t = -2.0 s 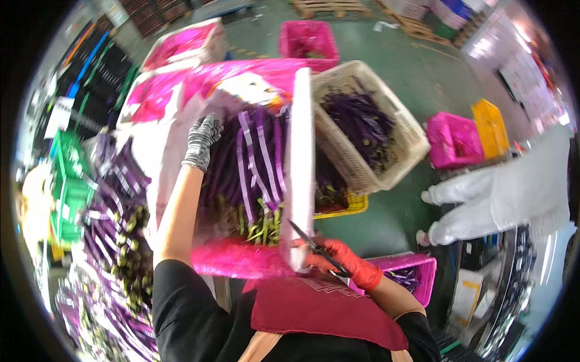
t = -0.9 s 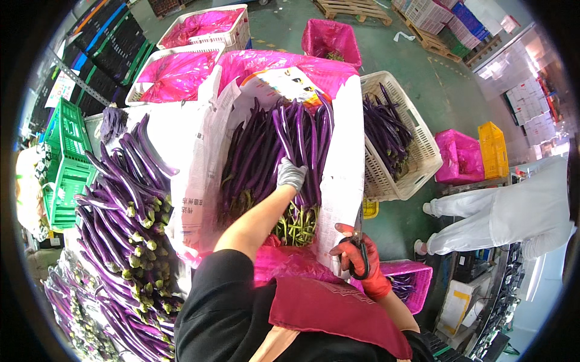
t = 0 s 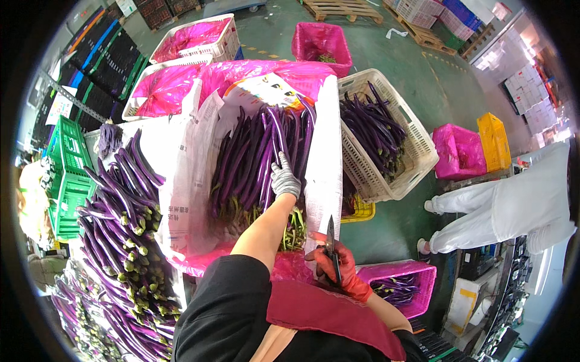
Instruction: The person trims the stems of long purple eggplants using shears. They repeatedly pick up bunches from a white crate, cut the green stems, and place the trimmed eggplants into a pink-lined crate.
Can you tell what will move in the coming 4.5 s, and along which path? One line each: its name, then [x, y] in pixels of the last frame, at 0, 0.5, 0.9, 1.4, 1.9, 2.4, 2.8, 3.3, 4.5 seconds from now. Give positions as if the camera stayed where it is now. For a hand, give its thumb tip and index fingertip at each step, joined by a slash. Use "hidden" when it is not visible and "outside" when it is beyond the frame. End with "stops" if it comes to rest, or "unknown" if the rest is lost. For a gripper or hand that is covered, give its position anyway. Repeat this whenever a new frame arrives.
black metal shears: [333, 252] [326, 249] [330, 252] [322, 253] [321, 255] [320, 253] [312, 206] [307, 198] [306, 113]
bunch of long purple eggplants: [280, 152] [275, 161] [285, 157] [283, 155] [290, 158] [282, 159] [260, 152] [227, 166] [217, 176]
long purple eggplant: hidden hidden hidden hidden hidden hidden [282, 147] [262, 159] [262, 165]
left hand: [298, 180]/[279, 152] [283, 181]/[263, 162] [300, 185]/[277, 162] [291, 183]/[270, 159] [305, 182]/[286, 173] [289, 178]/[278, 162] [277, 182]/[280, 155] [245, 188]/[275, 167] [245, 215]/[273, 190]
right hand: [314, 258]/[313, 236] [310, 257]/[309, 234] [313, 257]/[313, 235] [307, 258]/[307, 234] [307, 260]/[308, 235] [306, 256]/[305, 234] [293, 207]/[302, 180] [284, 197]/[292, 167] [278, 140]/[283, 88]

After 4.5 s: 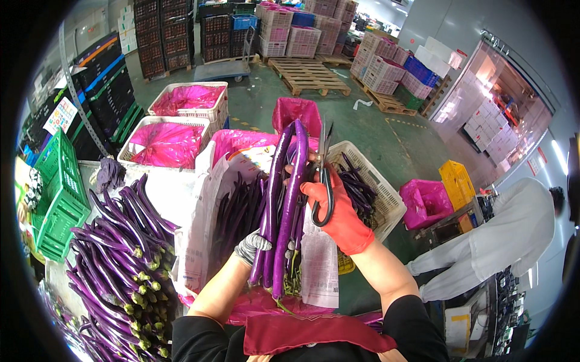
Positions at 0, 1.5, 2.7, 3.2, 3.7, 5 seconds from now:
black metal shears: [323, 172] [359, 239] [352, 276] [363, 231] [344, 231] [342, 230]
bunch of long purple eggplants: [275, 206] [258, 212] [269, 223] [275, 201] [313, 191] [298, 242]
long purple eggplant: [289, 208] [325, 188] [343, 258] hidden hidden hidden
left hand: [273, 247]/[291, 230] [267, 227]/[272, 212] [267, 230]/[270, 223] [286, 219]/[287, 209] [296, 213]/[293, 183] [280, 242]/[292, 232]
right hand: [305, 189]/[306, 155] [342, 243]/[349, 219] [347, 280]/[349, 271] [353, 235]/[356, 221] [335, 238]/[336, 219] [344, 247]/[321, 239]

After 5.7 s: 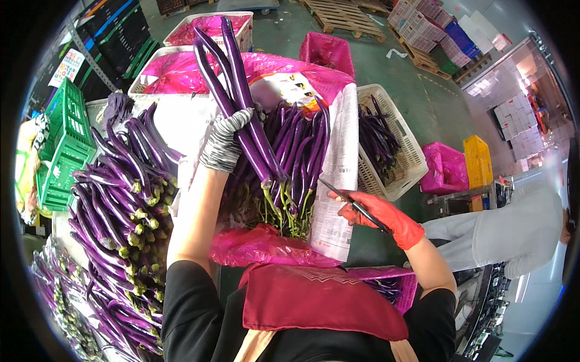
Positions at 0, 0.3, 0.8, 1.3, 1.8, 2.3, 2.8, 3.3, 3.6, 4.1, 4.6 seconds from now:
black metal shears: [353, 205] [339, 212] [334, 206] [326, 204] [322, 204] [333, 200] [333, 208] [394, 242] [390, 245] [351, 232] [352, 226]
bunch of long purple eggplants: [239, 109] [241, 124] [245, 131] [250, 135] [254, 136] [252, 124] [257, 113] [369, 127] [379, 138] stops
bunch of long purple eggplants: hidden hidden hidden hidden hidden hidden hidden hidden [296, 144] [280, 149] [277, 150]
left hand: [252, 114]/[251, 97] [236, 114]/[249, 99] [244, 118]/[254, 109] [254, 119]/[262, 116] [258, 120]/[265, 117] [261, 118]/[262, 113] [281, 113]/[279, 107] [396, 117]/[394, 117] [387, 136]/[379, 122] [287, 173]/[257, 153] [287, 175]/[264, 163]
right hand: [348, 205]/[333, 194] [337, 230]/[328, 204] [332, 216]/[328, 201] [325, 220]/[318, 197] [318, 220]/[310, 199] [332, 211]/[327, 197] [329, 215]/[326, 203] [386, 251]/[379, 238] [381, 255]/[377, 251] [346, 245]/[339, 243] [347, 240]/[341, 241]

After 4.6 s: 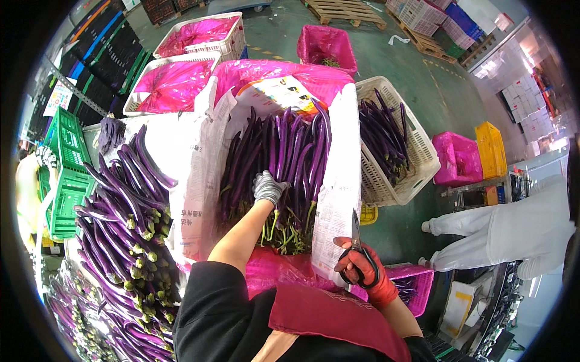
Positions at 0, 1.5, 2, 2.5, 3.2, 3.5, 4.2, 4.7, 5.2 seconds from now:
black metal shears: [356, 247] [320, 194] [422, 225] [397, 246] [398, 194] [369, 191] [343, 158] [341, 197] [332, 249]
bunch of long purple eggplants: [276, 161] [287, 120] [307, 136] [286, 148] [292, 134] [352, 174] [336, 189] [235, 119] [216, 145]
long purple eggplant: hidden [309, 112] [436, 143] [375, 218] hidden hidden hidden hidden hidden
left hand: [289, 186]/[265, 174] [299, 172]/[301, 160] [308, 189]/[294, 161] [271, 184]/[302, 167] [304, 197]/[303, 173] [318, 192]/[339, 168] [323, 202]/[344, 180] [248, 155]/[250, 138] [209, 151]/[229, 135]
right hand: [350, 263]/[343, 264] [297, 205]/[313, 172] [401, 227]/[417, 199] [386, 251]/[391, 238] [384, 196]/[391, 178] [371, 166]/[344, 151] [362, 161]/[337, 139] [330, 210]/[318, 187] [324, 267]/[308, 243]

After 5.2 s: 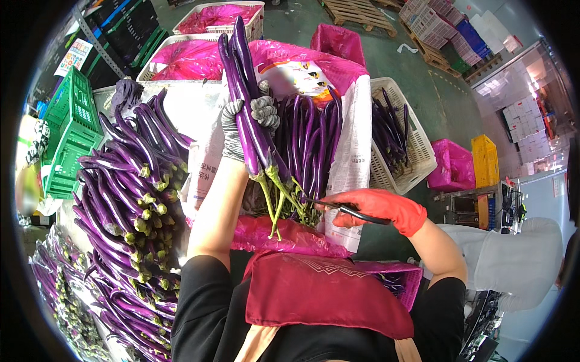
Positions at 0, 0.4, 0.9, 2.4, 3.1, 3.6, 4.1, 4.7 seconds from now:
black metal shears: [346, 209] [344, 197] [347, 192] [349, 209] [375, 234] [353, 222] stops
bunch of long purple eggplants: [250, 104] [272, 110] [274, 105] [348, 83] [385, 128] stops
bunch of long purple eggplants: hidden hidden hidden hidden [264, 134] [264, 134] [262, 137] [274, 144]
left hand: [252, 101]/[269, 93] [274, 102]/[292, 96] [286, 102]/[288, 103] [378, 116]/[375, 102] [387, 116]/[384, 110] [238, 136]/[234, 143] [265, 155]/[247, 149] [286, 162]/[273, 160]
right hand: [338, 226]/[324, 203] [340, 217]/[328, 190] [344, 206]/[335, 188] [344, 212]/[343, 208] [371, 240]/[361, 232] [336, 233]/[331, 213] [340, 228]/[339, 219] [338, 227]/[337, 211]

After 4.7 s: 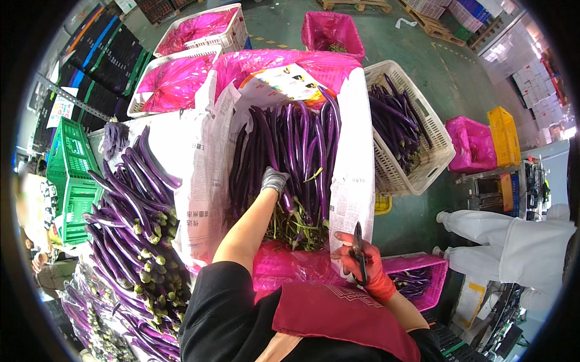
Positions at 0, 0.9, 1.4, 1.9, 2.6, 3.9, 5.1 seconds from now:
black metal shears: [359, 252] [354, 253] [351, 253] [351, 253] [349, 253] [347, 249] [362, 191]
bunch of long purple eggplants: [271, 158] [276, 157] [286, 159] [282, 160] [290, 159] [287, 156] [370, 158]
left hand: [288, 175]/[275, 173] [286, 161]/[287, 165] [300, 170]/[270, 164] [285, 177]/[268, 162] [299, 173]/[287, 169] [300, 165]/[279, 163] [336, 194]/[337, 153]
right hand: [340, 258]/[338, 240] [334, 259]/[334, 238] [332, 259]/[333, 235] [332, 259]/[334, 234] [331, 258]/[333, 234] [330, 256]/[331, 233] [359, 161]/[345, 141]

